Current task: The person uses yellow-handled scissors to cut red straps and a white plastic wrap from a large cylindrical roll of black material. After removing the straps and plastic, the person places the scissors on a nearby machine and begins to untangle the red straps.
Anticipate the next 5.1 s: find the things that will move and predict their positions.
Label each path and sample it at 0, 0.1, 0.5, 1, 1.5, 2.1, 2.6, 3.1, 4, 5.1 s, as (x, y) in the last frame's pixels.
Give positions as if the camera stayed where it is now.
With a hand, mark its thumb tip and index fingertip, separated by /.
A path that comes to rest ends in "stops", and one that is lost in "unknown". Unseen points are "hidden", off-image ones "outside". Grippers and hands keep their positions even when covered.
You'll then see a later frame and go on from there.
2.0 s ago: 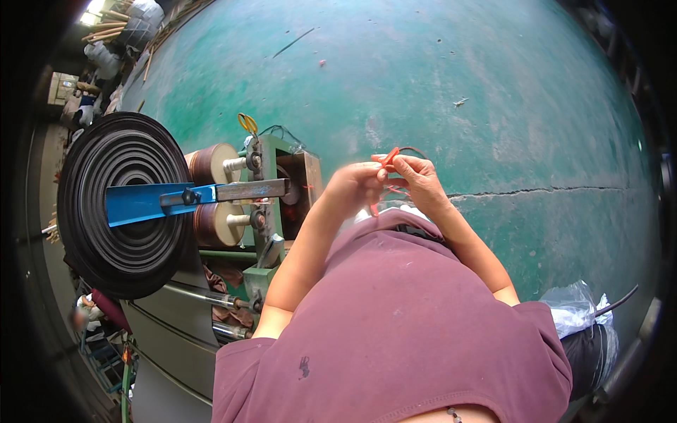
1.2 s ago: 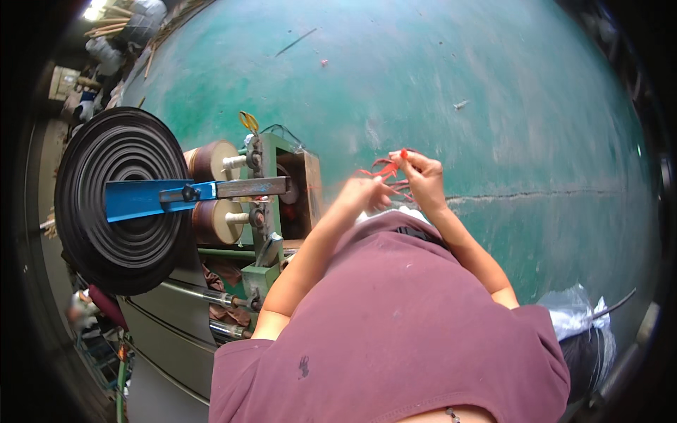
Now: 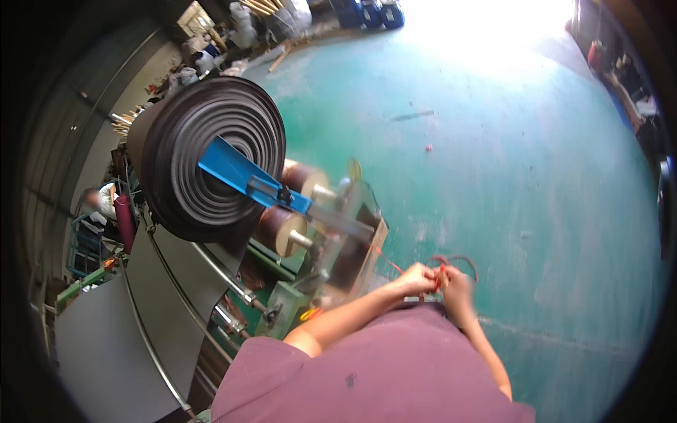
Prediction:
long loose red strap: (440, 270) (446, 270) (452, 269) (457, 274) (458, 272) (455, 272) (455, 271) (450, 269) (446, 266) (452, 267)
left hand: (436, 287)/(435, 289) (439, 278)/(439, 282) (428, 274)/(440, 260) (418, 283)/(422, 281) (422, 277)/(422, 278) (425, 276)/(425, 274) (422, 262)/(419, 265) (404, 247)/(405, 254) (421, 269)/(421, 263) (422, 271)/(428, 267)
right hand: (441, 272)/(437, 274) (446, 269)/(443, 276) (435, 278)/(428, 284) (427, 284)/(424, 292) (427, 279)/(425, 279) (436, 276)/(430, 276) (430, 273)/(425, 277) (432, 277)/(428, 281) (433, 272)/(429, 275) (431, 270)/(425, 273)

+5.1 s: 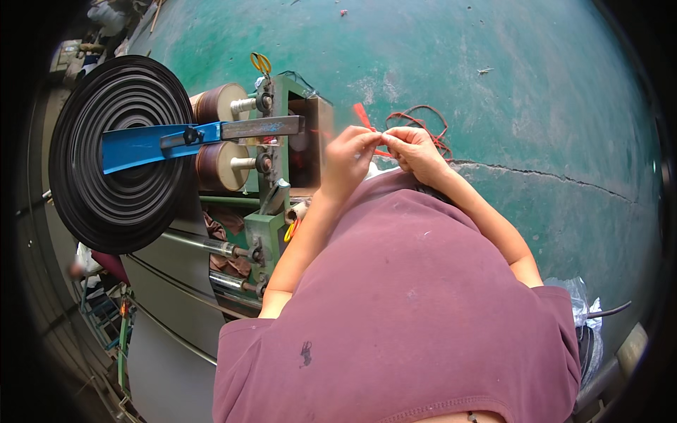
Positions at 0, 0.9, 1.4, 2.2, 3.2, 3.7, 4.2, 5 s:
long loose red strap: (413, 125) (416, 128) (410, 129) (405, 144) (406, 129) (404, 130) (406, 128) (409, 136)
left hand: (375, 141)/(381, 134) (353, 157)/(367, 130) (360, 171)/(361, 165) (316, 178)/(319, 178) (366, 147)/(363, 150) (331, 143)/(333, 145) (322, 131)/(320, 132) (339, 142)/(338, 140)
right hand: (387, 135)/(382, 142) (378, 151)/(376, 160) (371, 164)/(371, 171) (374, 172)/(375, 181) (379, 152)/(372, 157) (410, 140)/(415, 165) (377, 142)/(401, 171) (390, 142)/(408, 164)

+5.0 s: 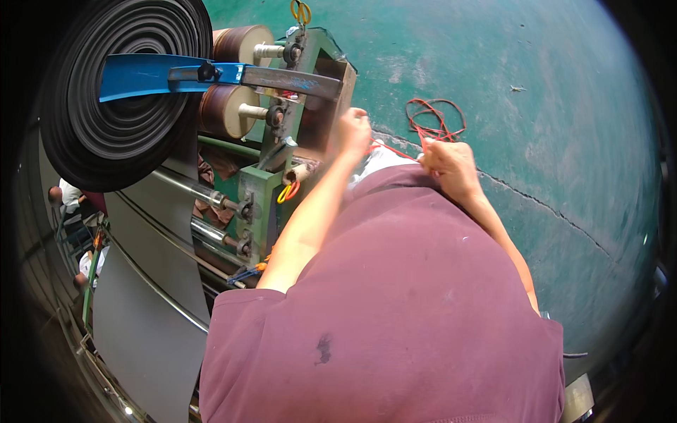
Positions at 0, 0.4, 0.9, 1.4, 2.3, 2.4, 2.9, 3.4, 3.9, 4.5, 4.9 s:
long loose red strap: (428, 127) (437, 136) (432, 135) (431, 134) (431, 134) (431, 134) (431, 134) (431, 134) (439, 121) (429, 132) (412, 155)
wound bundle of red strap: hidden hidden hidden hidden (295, 119) (296, 114) (388, 141) (465, 188) (378, 144) (388, 164) (372, 186)
left hand: (366, 117)/(365, 115) (363, 144)/(358, 139) (317, 126)/(309, 128) (299, 123)/(295, 124) (303, 116)/(292, 120) (303, 110)/(291, 113) (394, 145)/(383, 130) (466, 201)/(465, 177) (379, 143)/(372, 132) (393, 182)/(379, 150) (387, 198)/(359, 183)
right hand: (431, 140)/(442, 169) (463, 159)/(460, 167) (435, 201)/(441, 201) (446, 194)/(448, 196) (443, 190)/(446, 189) (444, 191)/(447, 195) (441, 182)/(443, 185) (424, 162)/(416, 164) (438, 183)/(433, 201) (462, 109)/(453, 110) (410, 180)/(404, 192)

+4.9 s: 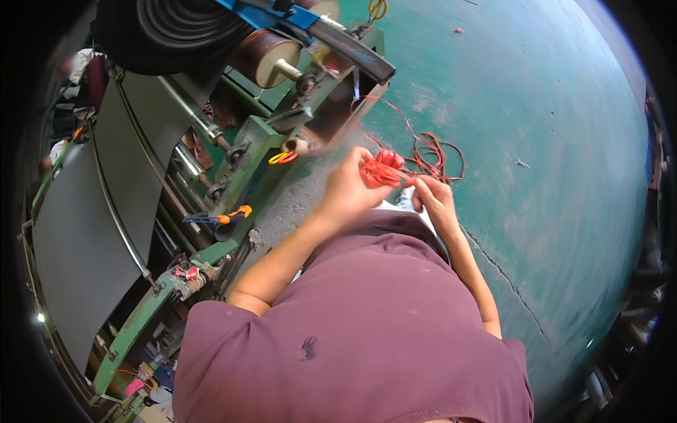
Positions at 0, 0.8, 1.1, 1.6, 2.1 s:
long loose red strap: (428, 159) (399, 156) (426, 172) (411, 178) (408, 204)
wound bundle of red strap: (382, 169) (402, 196) (393, 148) (387, 195) (404, 167)
left hand: (392, 187)/(370, 162) (393, 215)/(403, 178) (394, 160)/(391, 134) (379, 206)/(394, 183) (390, 180)/(402, 141)
right hand: (418, 180)/(407, 190) (418, 178)/(413, 173) (389, 173)/(384, 177) (426, 168)/(420, 179) (425, 156)/(418, 158)

